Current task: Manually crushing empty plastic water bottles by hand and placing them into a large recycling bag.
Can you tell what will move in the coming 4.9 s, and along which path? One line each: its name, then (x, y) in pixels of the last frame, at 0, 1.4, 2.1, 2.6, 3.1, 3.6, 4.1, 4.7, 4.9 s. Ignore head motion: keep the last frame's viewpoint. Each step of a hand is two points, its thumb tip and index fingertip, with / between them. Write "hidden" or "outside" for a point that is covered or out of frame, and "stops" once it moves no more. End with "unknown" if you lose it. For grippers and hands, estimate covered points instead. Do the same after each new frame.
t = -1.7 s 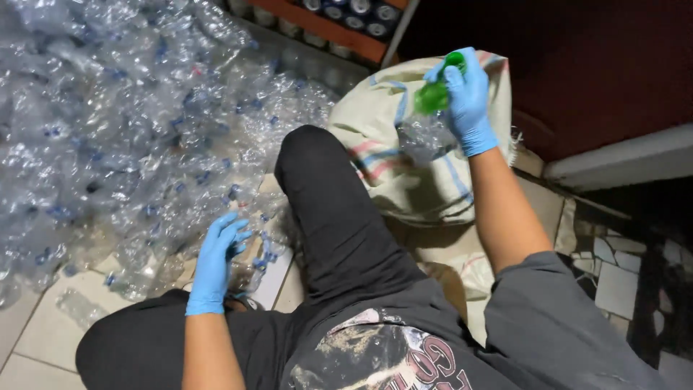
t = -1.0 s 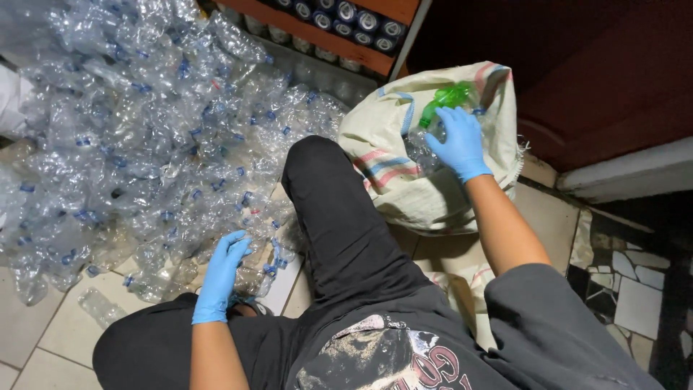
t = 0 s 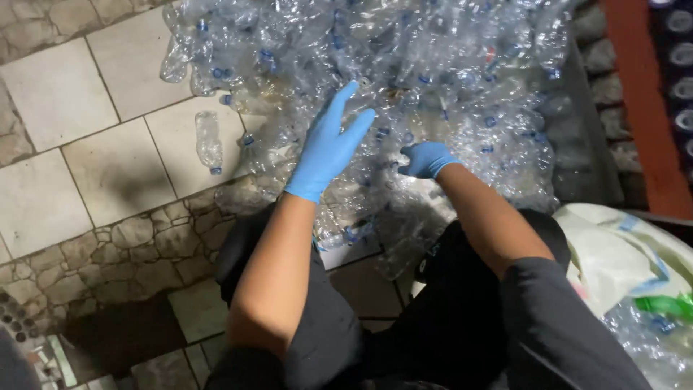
clear bottle with blue ring: (392, 173) (402, 223) (401, 207) (421, 241) (381, 200) (395, 245) (396, 242) (392, 224) (389, 220)
left hand: (372, 110)/(353, 82) (407, 228)/(422, 213) (397, 239)/(398, 206) (396, 254)/(434, 253) (397, 220)/(395, 205) (399, 238)/(413, 259) (406, 251)/(411, 249) (400, 247)/(400, 217) (407, 248)/(398, 214)
right hand: (399, 169)/(402, 154) (436, 218)/(413, 149) (409, 191)/(408, 162) (445, 234)/(437, 220) (370, 186)/(378, 182) (421, 173)/(388, 180) (401, 200)/(375, 183) (397, 179)/(390, 189) (393, 176)/(383, 188)

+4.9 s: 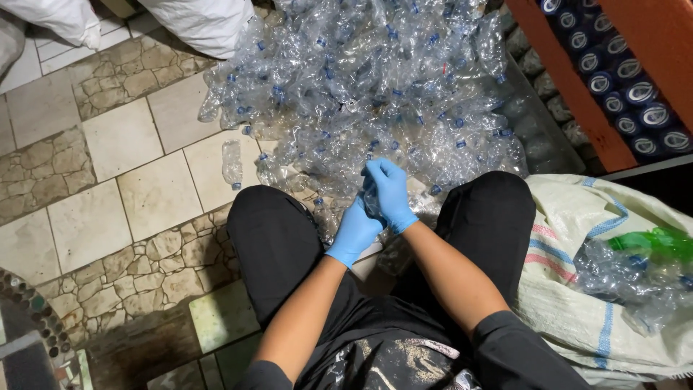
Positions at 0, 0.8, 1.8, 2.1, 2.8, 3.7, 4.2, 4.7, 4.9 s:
clear bottle with blue ring: (371, 200) (382, 228) (382, 224) (381, 223) (389, 218) outside (654, 275) hidden hidden
striped woven sack: (611, 273) (611, 273) (611, 273) (611, 273) (611, 273) (611, 273) (584, 265) (621, 284) (621, 284)
left hand: (387, 220)/(380, 198) (375, 245)/(391, 250) (397, 241)/(393, 242) (396, 237)/(392, 240) (398, 230)/(399, 231) (383, 222)/(390, 224) (381, 221)/(389, 220) (356, 145)/(358, 130) (342, 128)/(332, 112)
right hand: (368, 162)/(363, 174) (431, 165)/(383, 174) (407, 154)/(379, 195) (401, 156)/(382, 191) (411, 154)/(392, 185) outside outside (577, 122)/(568, 115) (439, 136)/(441, 133)

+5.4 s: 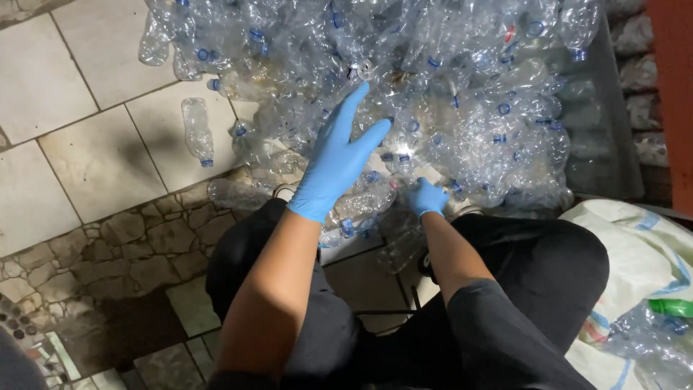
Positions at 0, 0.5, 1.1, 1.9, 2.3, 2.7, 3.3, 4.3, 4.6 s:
clear bottle with blue ring: (407, 186) (398, 148) (381, 188) (403, 245) (396, 229) (390, 251) (413, 322) (402, 276) (405, 273)
left hand: (389, 117)/(366, 82) (397, 149)/(377, 119) (400, 205)/(400, 187) (411, 256)/(409, 250) (411, 242)/(397, 222) (396, 232)/(396, 219) (400, 285)/(436, 309) (392, 241)/(418, 268) (375, 235)/(414, 263)
right hand: (407, 190)/(417, 180) (396, 156)/(408, 144) (422, 215)/(423, 188) (411, 193)/(413, 189) (400, 198)/(399, 190) (406, 236)/(392, 207) (467, 326)/(436, 311) (438, 253)/(396, 209) (430, 295)/(399, 225)

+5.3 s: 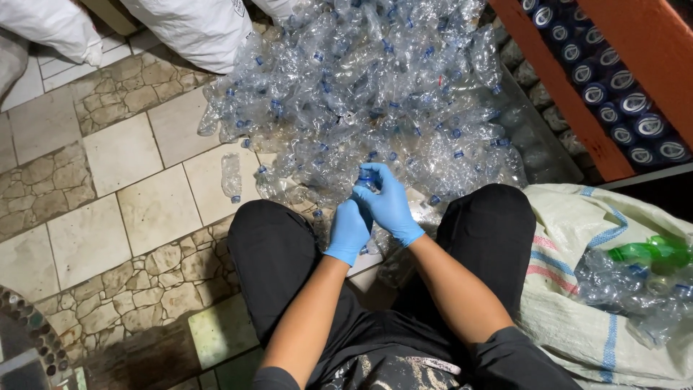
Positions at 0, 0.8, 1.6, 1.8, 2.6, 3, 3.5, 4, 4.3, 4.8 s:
clear bottle with blue ring: (365, 204) (386, 232) (374, 204) (377, 204) (375, 156) (386, 144) (391, 144) (525, 143) (647, 226) (631, 281)
striped woven sack: (611, 284) (611, 284) (611, 284) (611, 284) (611, 284) (611, 284) (611, 284) (611, 284) (611, 284) (581, 273)
left hand: (365, 209)/(366, 215) (396, 231)/(401, 247) (391, 224)/(389, 216) (391, 223)/(388, 221) (400, 164)/(381, 156) (379, 194)/(375, 179) (380, 196)/(380, 192) (377, 203)/(381, 199) (367, 197)/(373, 193) (368, 205)/(374, 201)
right hand: (355, 190)/(363, 166) (402, 157)/(380, 190) (376, 161)/(366, 180) (379, 162)/(368, 180) (373, 178)/(373, 173) (383, 158)/(381, 150) (385, 160)/(384, 158) (514, 161)/(513, 154) (629, 245)/(631, 239) (673, 307)/(686, 309)

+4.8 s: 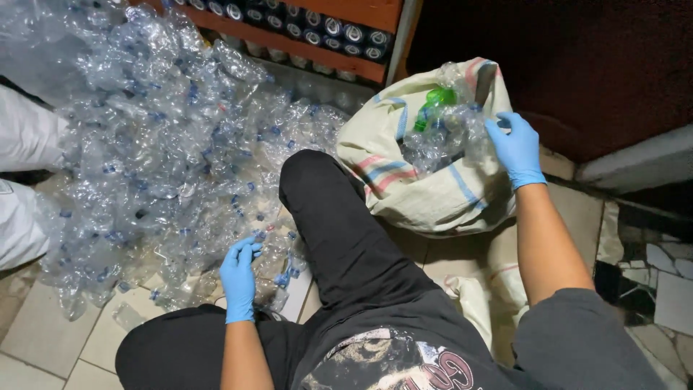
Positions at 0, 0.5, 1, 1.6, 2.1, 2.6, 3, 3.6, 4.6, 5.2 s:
clear bottle with red ring: hidden hidden hidden (306, 248) (296, 254) (218, 213) (241, 241) (232, 246) (247, 262) (239, 239)
striped woven sack: (427, 152) (445, 142) stops
left hand: (247, 247)/(249, 240) (235, 244)/(238, 234) (170, 237)/(171, 232) (164, 226)/(166, 222) (187, 229)/(189, 225) (225, 239)/(219, 225) (255, 259)/(269, 232) (265, 243)/(255, 244) (259, 257)/(287, 261) (265, 243)/(256, 238)
right hand: (488, 122)/(497, 115) (446, 98)/(447, 90) (268, 139)/(259, 132) (296, 242)/(288, 229) (281, 246)/(289, 241) (211, 183)/(217, 187) (235, 193)/(194, 213) (199, 239)/(203, 241) (223, 214)/(193, 250) (204, 202)/(210, 220)

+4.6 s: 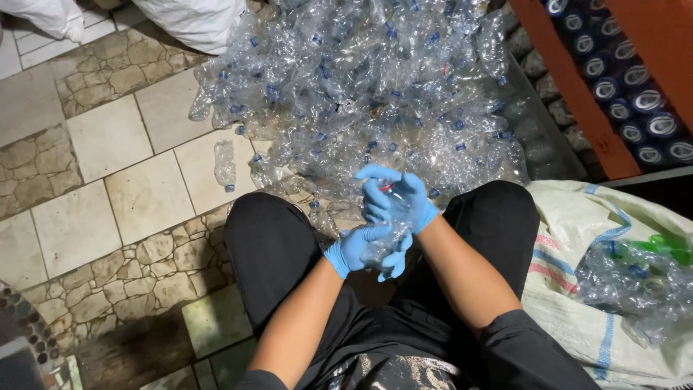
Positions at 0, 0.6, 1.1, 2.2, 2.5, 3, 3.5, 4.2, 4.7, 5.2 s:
clear bottle with red ring: (389, 223) (382, 192) (373, 196) (378, 221) (371, 205) (366, 204) (369, 201) (340, 181) (345, 160) (416, 127)
left hand: (389, 222)/(406, 248) (396, 214)/(381, 197) (385, 221)/(380, 214) (391, 238)/(389, 241) (384, 229)/(384, 233) (376, 220)/(374, 219) (377, 217)/(381, 203) (351, 172)/(331, 161) (358, 177)/(355, 176) (373, 195)/(362, 177)
right hand: (413, 174)/(357, 174) (386, 139)/(374, 156) (367, 157)/(366, 173) (384, 156)/(368, 192) (357, 163)/(360, 184) (354, 165)/(361, 185) (359, 162)/(359, 171) (349, 208)/(355, 182) (354, 191)/(355, 184) (419, 163)/(419, 156)

